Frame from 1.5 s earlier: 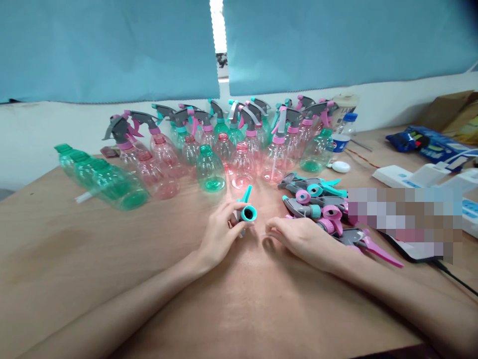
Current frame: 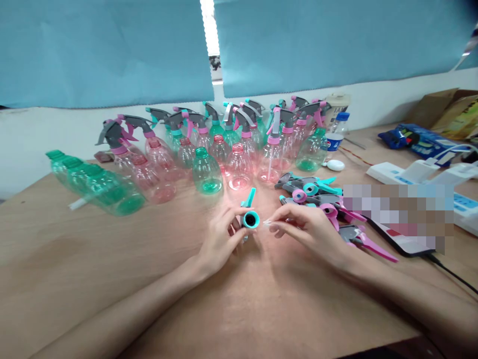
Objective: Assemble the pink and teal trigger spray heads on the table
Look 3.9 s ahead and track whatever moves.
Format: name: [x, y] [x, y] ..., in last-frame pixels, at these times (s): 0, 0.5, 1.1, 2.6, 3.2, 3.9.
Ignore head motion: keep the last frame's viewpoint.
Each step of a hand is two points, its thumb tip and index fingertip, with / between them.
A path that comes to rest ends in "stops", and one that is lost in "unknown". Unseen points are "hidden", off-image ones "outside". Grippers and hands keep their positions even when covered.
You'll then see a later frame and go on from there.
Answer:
teal and grey trigger spray head: [249, 214] [259, 229] [260, 228] [259, 229] stops
small white plastic insert: [267, 223] [263, 236] [265, 234] [265, 238] stops
left hand: [252, 229]/[254, 216] [259, 244]/[266, 230] [260, 243]/[267, 231] [262, 243]/[268, 228] [261, 245]/[269, 237] [265, 245]/[271, 230]
right hand: [271, 226]/[269, 228] [269, 233]/[264, 236] [277, 234]/[269, 227] [275, 239]/[265, 224] [272, 241]/[282, 241] [270, 236]/[281, 228]

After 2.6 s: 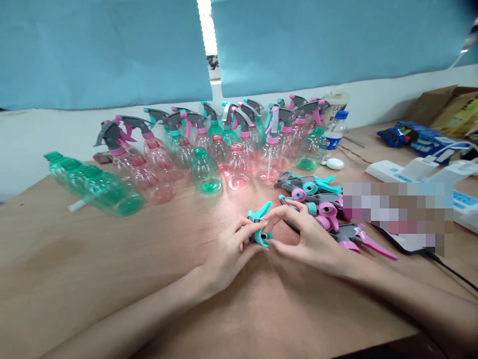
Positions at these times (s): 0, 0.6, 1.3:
right hand: [274, 239]/[264, 224] [272, 240]/[282, 240] [269, 235]/[280, 227]

